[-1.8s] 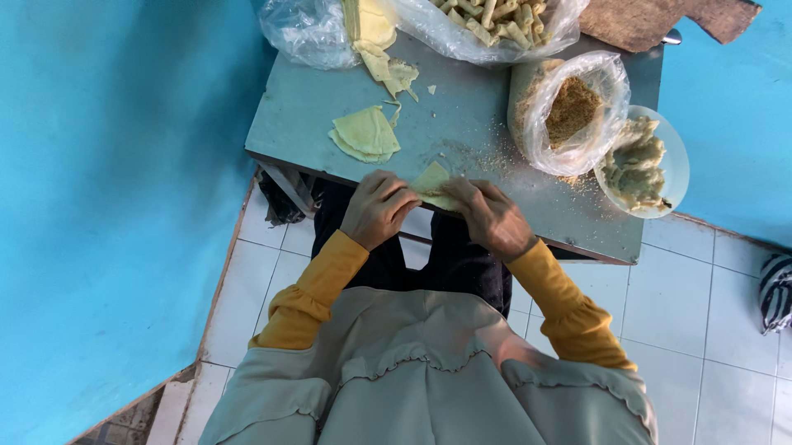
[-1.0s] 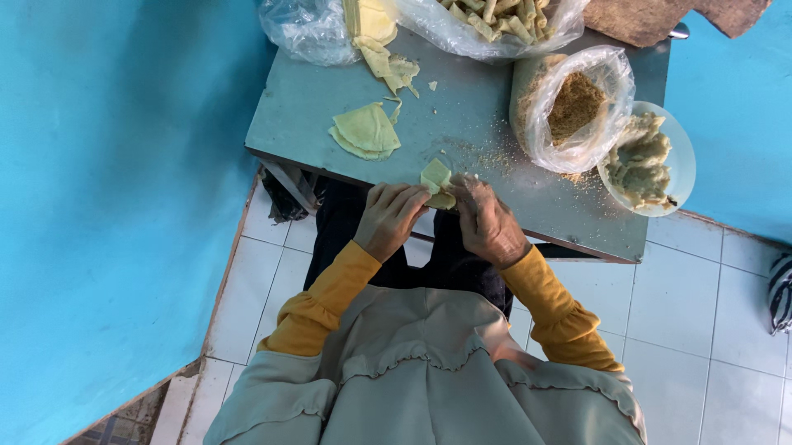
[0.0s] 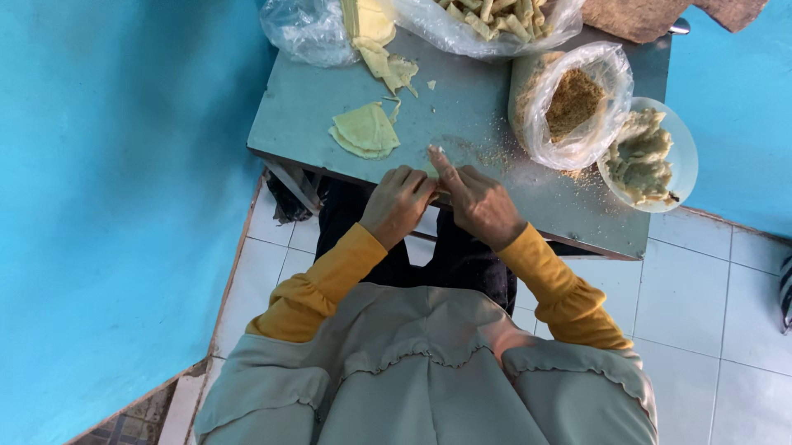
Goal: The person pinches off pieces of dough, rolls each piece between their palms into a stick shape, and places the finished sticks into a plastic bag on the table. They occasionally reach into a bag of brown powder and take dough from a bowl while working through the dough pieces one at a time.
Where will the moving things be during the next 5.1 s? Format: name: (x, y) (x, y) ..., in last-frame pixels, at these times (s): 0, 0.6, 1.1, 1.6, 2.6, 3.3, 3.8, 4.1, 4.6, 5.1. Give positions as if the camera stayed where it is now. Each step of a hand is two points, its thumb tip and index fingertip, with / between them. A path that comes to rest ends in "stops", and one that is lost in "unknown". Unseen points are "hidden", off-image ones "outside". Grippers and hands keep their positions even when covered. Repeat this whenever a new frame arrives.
pale yellow dough wrapper: (434, 180) (434, 176) (433, 170) (429, 162) hidden hidden hidden hidden hidden hidden
pale yellow dough wrapper: hidden hidden hidden hidden hidden (427, 87) (433, 165) (442, 161) (459, 164) (451, 198)
left hand: (432, 194)/(429, 187) (434, 180)/(422, 170) (417, 186)/(417, 180) (430, 168)/(423, 128) (340, 125)/(334, 85) (356, 127)/(339, 86) (417, 189)/(417, 173) (431, 179)/(430, 171) (418, 166)/(419, 154) (443, 205)/(443, 177)
right hand: (448, 186)/(438, 144) (441, 176)/(432, 118) (447, 180)/(441, 138) (449, 179)/(438, 138) (431, 94)/(415, 60) (450, 63)/(440, 54) (449, 176)/(452, 151) (452, 163)/(455, 138) (468, 164)/(476, 132) (458, 205)/(476, 173)

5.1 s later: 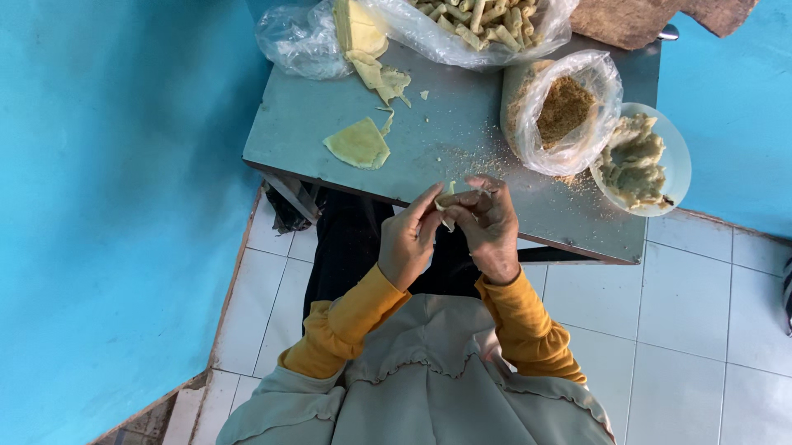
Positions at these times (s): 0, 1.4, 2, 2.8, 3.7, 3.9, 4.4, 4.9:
pale yellow dough wrapper: (447, 205) (449, 225) (452, 224) (506, 184) (442, 196) (438, 195) (442, 203) (441, 201)
pale yellow dough wrapper: hidden hidden hidden (385, 153) (372, 128) stops
left hand: (439, 212)/(439, 184) (439, 220)/(439, 213) (439, 224)/(438, 220) (379, 143)/(366, 131) (420, 210)/(422, 205) stops
right hand: (454, 212)/(471, 180) (461, 226)/(486, 200) (454, 231)/(475, 202) (509, 179)/(527, 162) (465, 216)/(457, 170) (437, 223)/(448, 170) (463, 214)/(437, 179) (460, 211)/(434, 189)

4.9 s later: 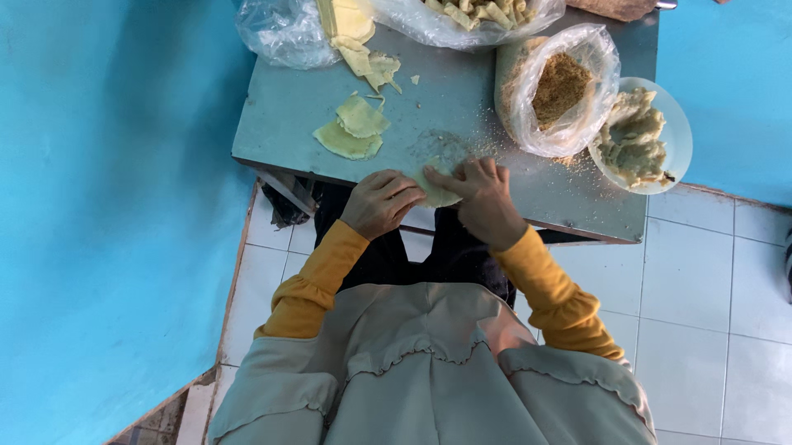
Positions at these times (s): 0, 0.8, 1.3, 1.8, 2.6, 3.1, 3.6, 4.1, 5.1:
pale yellow dough wrapper: (437, 188) (437, 186) (437, 185) (435, 182) (439, 184) (438, 184) (434, 183) (424, 177) (431, 180)
left hand: (418, 199)/(421, 196) (417, 199)/(421, 193) (415, 198)/(422, 192) (414, 195)/(417, 189) (415, 198)/(419, 194) (413, 201)/(410, 191) (415, 201)/(407, 194) (412, 196)/(404, 189) (413, 206)/(415, 199)
right hand: (457, 197)/(428, 176) (632, 158)/(613, 156) (545, 166)/(531, 146) (463, 177)/(438, 151) (503, 165)/(492, 168) (535, 83)/(549, 60) (521, 97)/(528, 84) (439, 204)/(436, 181) (463, 194)/(455, 157)

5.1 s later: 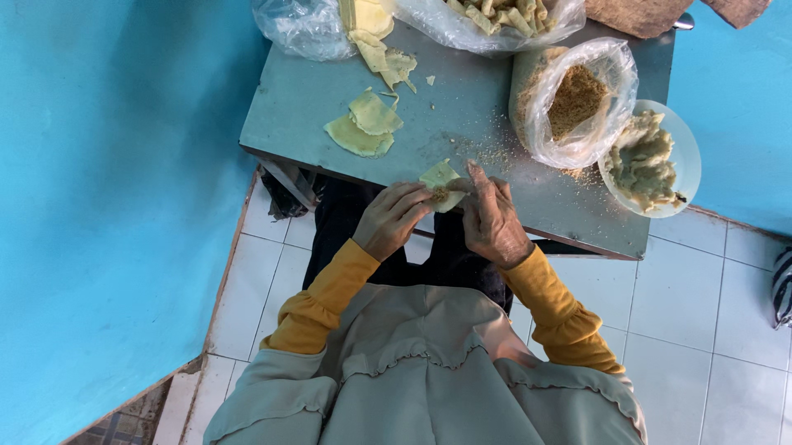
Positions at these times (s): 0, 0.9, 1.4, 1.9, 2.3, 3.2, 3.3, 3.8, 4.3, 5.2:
left hand: (422, 211)/(426, 205) (426, 209)/(428, 195) (433, 206)/(419, 180) (421, 216)/(403, 198) (429, 218)/(413, 197) (425, 195)/(435, 185) (434, 191)/(434, 170) (429, 202)/(436, 191) (431, 186)/(427, 180) (427, 199)/(428, 179)
right hand: (474, 203)/(471, 165) (440, 219)/(461, 173) (450, 212)/(443, 187) (446, 210)/(456, 183) (448, 210)/(459, 181) (445, 195)/(463, 142) (451, 194)/(462, 126) (444, 198)/(452, 151) (452, 184)/(455, 135) (450, 190)/(447, 154)

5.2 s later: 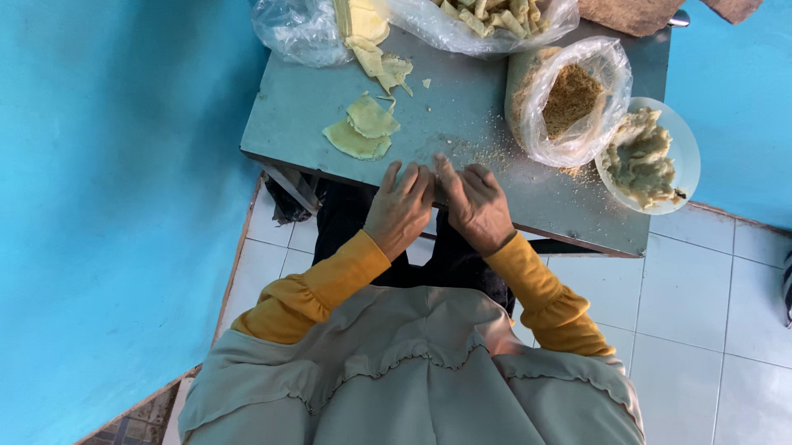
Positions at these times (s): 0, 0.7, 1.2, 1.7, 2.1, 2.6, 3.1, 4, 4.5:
pale yellow dough wrapper: (436, 185) (436, 160) hidden hidden hidden hidden hidden hidden hidden
pale yellow dough wrapper: (372, 117) (372, 117) (363, 120) (430, 163) (442, 188) (446, 181) (452, 188) (449, 185) (448, 184)
left hand: (424, 198)/(425, 178) (347, 125)/(337, 89) (345, 128)/(339, 94) (429, 173)/(416, 135) (435, 176)/(432, 175) (423, 188)/(432, 183) (429, 204)/(430, 194) stops
right hand: (446, 188)/(441, 152) (446, 173)/(450, 122) (370, 130)/(360, 79) (432, 147)/(439, 91) (454, 184)/(451, 133) (467, 193)/(464, 169) (624, 227)/(640, 183) (510, 191)/(481, 167) (468, 182)/(446, 155)

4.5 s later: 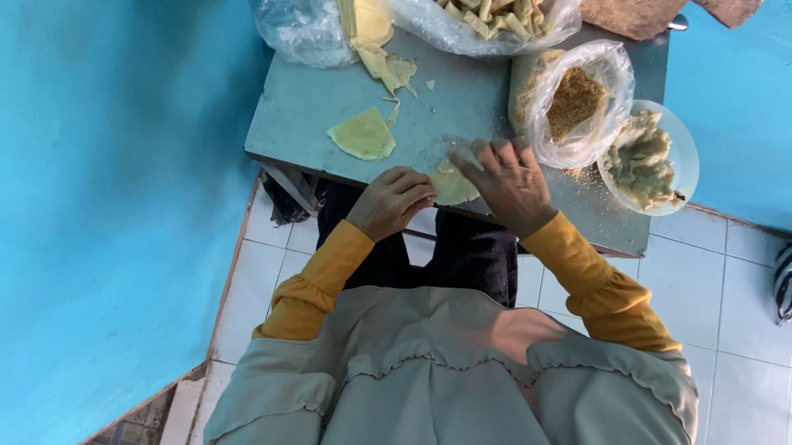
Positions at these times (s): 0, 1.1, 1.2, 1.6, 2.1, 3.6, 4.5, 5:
left hand: (430, 203)/(431, 192) (433, 206)/(433, 196) (431, 206)/(431, 196) (428, 204)/(428, 183) (423, 196)/(413, 190) (431, 191)/(438, 179) (440, 176)/(433, 168) (428, 190)/(430, 175)
right hand: (472, 182)/(451, 155) (584, 118)/(574, 107) (569, 105)/(573, 88) (556, 86)/(580, 54) (465, 160)/(474, 140) (447, 187)/(450, 159) (458, 171)/(458, 135) (454, 179)/(456, 150)

